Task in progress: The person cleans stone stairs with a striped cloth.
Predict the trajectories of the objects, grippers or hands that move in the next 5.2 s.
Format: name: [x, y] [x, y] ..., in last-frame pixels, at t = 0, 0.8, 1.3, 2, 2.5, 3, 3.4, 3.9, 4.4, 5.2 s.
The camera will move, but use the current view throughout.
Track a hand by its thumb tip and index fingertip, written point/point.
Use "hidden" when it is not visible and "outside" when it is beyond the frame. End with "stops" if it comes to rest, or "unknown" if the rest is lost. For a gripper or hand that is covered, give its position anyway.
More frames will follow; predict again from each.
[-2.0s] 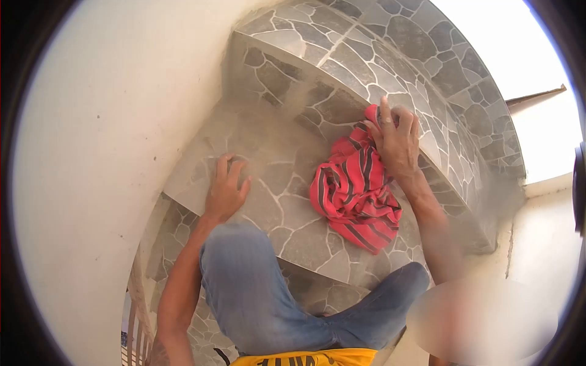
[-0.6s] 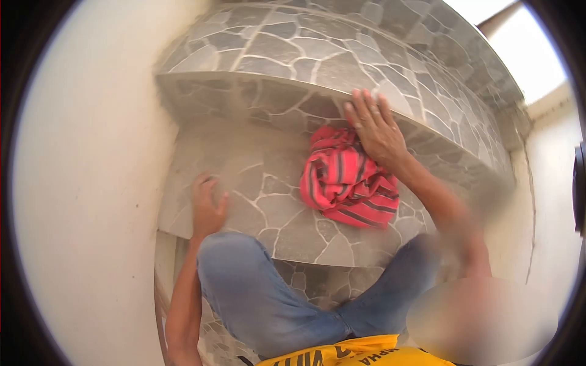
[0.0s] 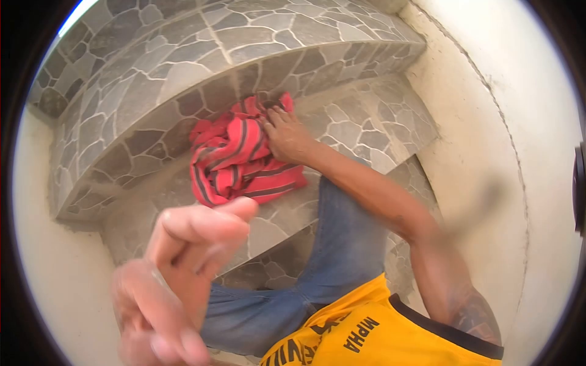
red striped cloth: [240, 157] [238, 160] [242, 158] [203, 175] [149, 200] [151, 206] [158, 190] [125, 214] [130, 213] [131, 216]
left hand: [195, 359]/[184, 334] outside outside [199, 202]/[187, 188] [166, 227]/[165, 220] [122, 171]/[101, 179] [108, 153]/[100, 181] [87, 171]/[80, 203] [79, 178]/[66, 199] [100, 177]/[88, 187]
right hand: [271, 138]/[265, 116] [268, 139]/[263, 117] [275, 112]/[294, 104] [184, 114]/[165, 99] [102, 203]/[83, 209] [97, 181]/[78, 170] [140, 102]/[134, 82] [138, 113]/[129, 93] [143, 107]/[135, 88] [139, 112]/[129, 93]

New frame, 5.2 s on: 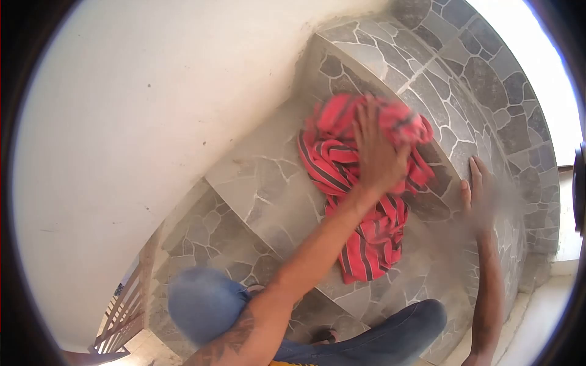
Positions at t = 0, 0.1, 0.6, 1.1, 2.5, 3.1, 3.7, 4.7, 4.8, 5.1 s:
red striped cloth: [363, 178] [353, 163] [366, 168] [357, 173] [355, 187] [360, 174] [401, 185] [381, 172] [390, 180] [385, 168]
left hand: [404, 134]/[379, 104] [361, 90]/[332, 72] [395, 128]/[380, 104] [387, 129]/[380, 107] [350, 85]/[344, 80] [350, 95]/[349, 92] [371, 99]/[348, 81] [403, 134]/[390, 104] [413, 158]/[404, 124] [405, 126]/[390, 95]
right hand: [467, 181]/[475, 159] [465, 181]/[474, 160] [465, 183]/[475, 161] [466, 182]/[476, 160] [467, 185]/[478, 167] [379, 237]/[378, 213] [453, 165]/[467, 164] [438, 163]/[458, 139] [442, 169]/[456, 141] [433, 152]/[445, 128]

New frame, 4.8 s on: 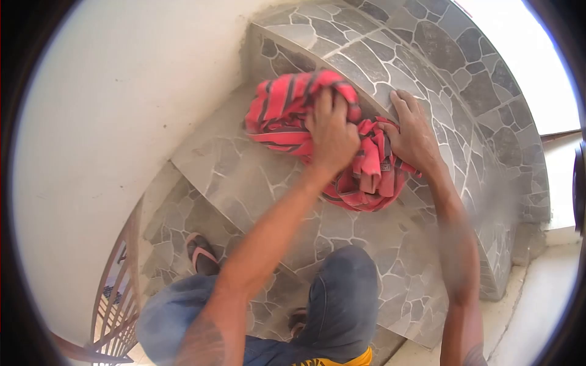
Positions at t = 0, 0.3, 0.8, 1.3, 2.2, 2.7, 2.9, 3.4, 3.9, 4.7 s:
red striped cloth: [328, 139] [321, 128] [321, 129] [311, 132] [321, 133] [313, 135] [309, 130] [311, 130] [306, 130] [286, 118]
left hand: [348, 115]/[335, 85] [336, 86]/[318, 62] [341, 97]/[328, 70] [337, 107]/[327, 83] [340, 99]/[328, 77] [326, 74]/[305, 58] [284, 39]/[271, 38] [309, 74]/[293, 57] [283, 58]/[270, 50] [266, 121]/[257, 112]
right hand: [383, 124]/[394, 94] [368, 106]/[379, 82] [368, 108]/[385, 85] [360, 100]/[377, 76] [375, 111]/[400, 87] [388, 131]/[411, 106] [391, 132]/[412, 107] [389, 129]/[410, 104] [387, 132]/[410, 106] [294, 49]/[313, 37]

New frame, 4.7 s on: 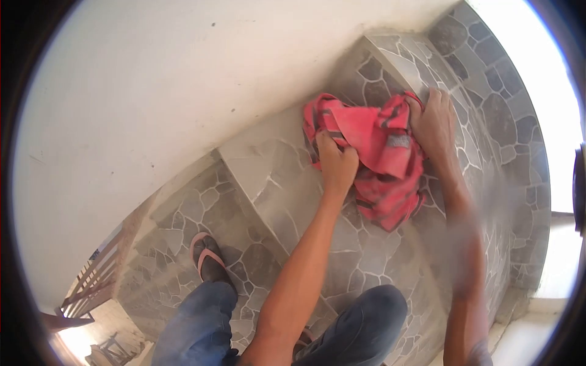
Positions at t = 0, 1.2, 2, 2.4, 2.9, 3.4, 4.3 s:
red striped cloth: [370, 150] [360, 136] [362, 132] [385, 163] [407, 170] [415, 189] [399, 196]
left hand: [347, 145]/[337, 130] [340, 125]/[339, 125] [336, 108]/[341, 115] [391, 63]/[383, 55] [434, 111]/[416, 84] [436, 159]/[420, 128] [405, 169]/[393, 147]
right hand: [402, 84]/[421, 80] [394, 73]/[413, 70] [379, 59]/[401, 53] [458, 211]/[481, 190] [459, 208]/[483, 188] [457, 207]/[482, 189] [455, 207]/[478, 189]

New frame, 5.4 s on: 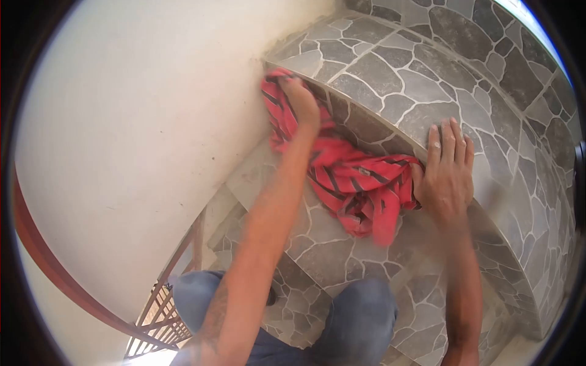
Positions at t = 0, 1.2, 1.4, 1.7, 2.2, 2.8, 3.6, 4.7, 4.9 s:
red striped cloth: [341, 168] [338, 168] [337, 168] [338, 169] [335, 159] [341, 178] [339, 183] [338, 180] [336, 172]
left hand: [304, 84]/[289, 73] [302, 109]/[285, 89] [301, 95]/[288, 81] [304, 119]/[293, 104] [292, 94]/[275, 73] [323, 148]/[309, 142] [294, 119]/[297, 115] [307, 113]/[300, 105] [293, 112]/[275, 96]

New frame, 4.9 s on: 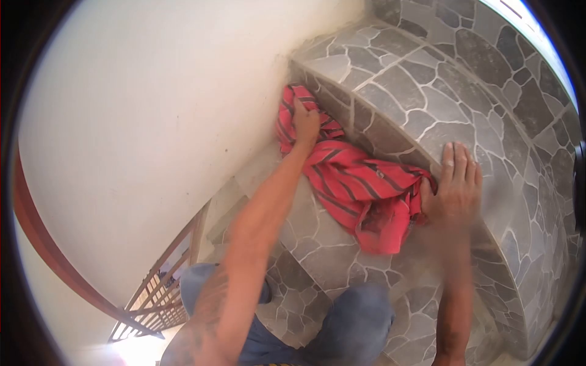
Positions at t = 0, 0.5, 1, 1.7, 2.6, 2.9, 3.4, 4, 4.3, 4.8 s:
red striped cloth: [352, 178] [352, 187] [346, 190] [342, 189] [349, 184] stops
left hand: [312, 114]/[295, 95] [330, 138]/[318, 126] [323, 145]/[324, 141] [317, 125]/[312, 124] [310, 116]/[312, 103] [316, 113]/[316, 108] [301, 102]/[307, 98] [320, 108]/[315, 104] [294, 112]/[300, 104] [300, 94]/[308, 91]

